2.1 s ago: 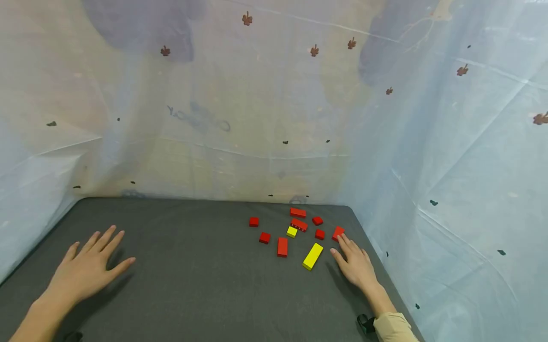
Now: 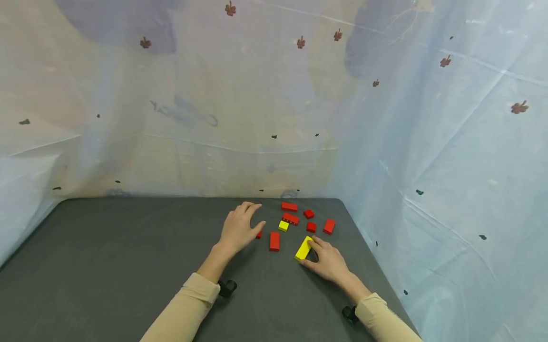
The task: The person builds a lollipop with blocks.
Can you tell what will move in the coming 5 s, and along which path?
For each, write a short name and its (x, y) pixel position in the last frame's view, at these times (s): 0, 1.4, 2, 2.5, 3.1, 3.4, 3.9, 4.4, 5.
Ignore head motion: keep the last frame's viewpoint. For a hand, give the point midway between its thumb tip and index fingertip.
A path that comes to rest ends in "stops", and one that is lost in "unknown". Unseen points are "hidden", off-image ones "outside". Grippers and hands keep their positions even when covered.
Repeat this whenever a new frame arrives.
long yellow block: (304, 249) (304, 249) (304, 248) (297, 240) (265, 236) (246, 243) (223, 266) (214, 285) (212, 286)
small yellow block: (283, 226) (284, 224) (284, 225) (275, 219) (251, 216) (237, 223) (218, 241) (214, 252) (214, 255)
left hand: (259, 215) (285, 227) (283, 228) (274, 221) (250, 219) (235, 228) (216, 246) (212, 256) (212, 258)
right hand: (301, 253) (302, 253) (301, 253) (294, 245) (263, 242) (243, 250) (219, 273) (210, 292) (208, 294)

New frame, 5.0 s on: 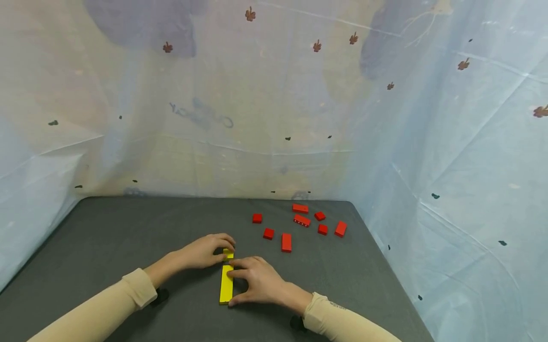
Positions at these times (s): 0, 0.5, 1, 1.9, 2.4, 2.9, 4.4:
left hand: (226, 256) (225, 255) (225, 259) (225, 261) (222, 263) (226, 283) (229, 286)
right hand: (223, 292) (222, 292) (222, 291) (223, 292) (242, 264) (278, 241) (287, 241)

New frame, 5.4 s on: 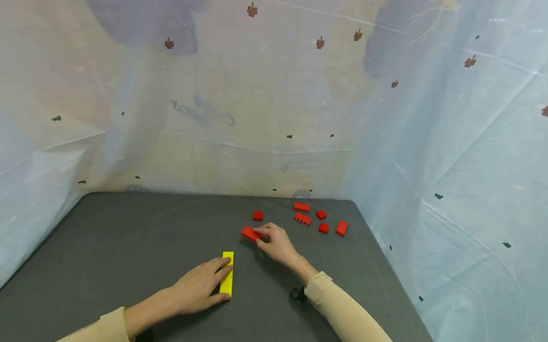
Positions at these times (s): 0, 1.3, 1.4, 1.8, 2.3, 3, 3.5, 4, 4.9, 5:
long red block: (252, 235) (228, 248) stops
small square red block: (270, 231) (270, 231) (270, 231) (270, 231) (270, 231) (270, 231) (269, 231) (269, 231) (260, 229) (257, 228)
right hand: (251, 236) (228, 249) (228, 249) (228, 249) (231, 244) (264, 227) (266, 233) (267, 233) (258, 230) (254, 230)

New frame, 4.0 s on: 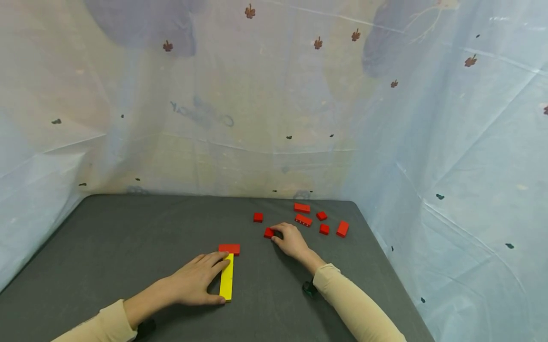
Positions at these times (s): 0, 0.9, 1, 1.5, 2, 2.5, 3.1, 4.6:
small square red block: (269, 233) (259, 230) (257, 230) (242, 231) (232, 235) (226, 238) stops
right hand: (267, 234) (257, 231) (254, 231) (240, 232) (230, 235) (224, 238) (222, 242) (246, 221)

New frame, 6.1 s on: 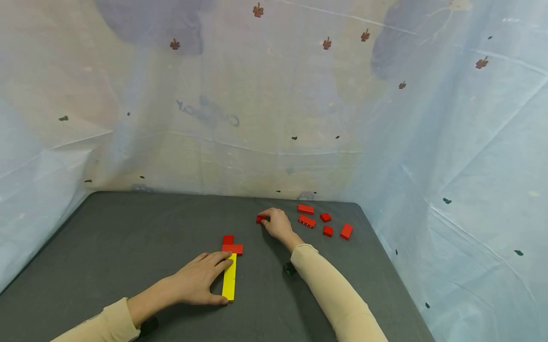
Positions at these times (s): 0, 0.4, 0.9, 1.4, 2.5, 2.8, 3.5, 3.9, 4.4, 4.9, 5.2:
small square red block: (260, 219) (259, 220) (251, 226) (243, 235) (237, 241) stops
right hand: (256, 219) (254, 220) (245, 227) (238, 235) (233, 240) (233, 241) (248, 231) (282, 222) (326, 220) (346, 224) (343, 227)

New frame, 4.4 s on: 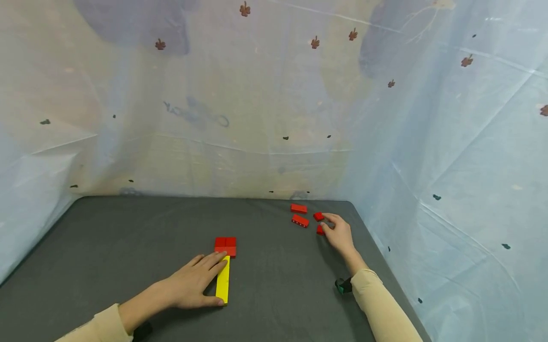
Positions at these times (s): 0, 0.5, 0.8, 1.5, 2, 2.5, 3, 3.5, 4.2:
rectangular red block: (340, 230) (340, 230) (340, 228) (339, 228) (322, 224) (293, 217) (264, 218) (240, 224) hidden
right hand: (319, 219) (338, 223) (336, 226) (335, 227) (319, 222) (287, 218) (258, 218) (234, 223) unknown

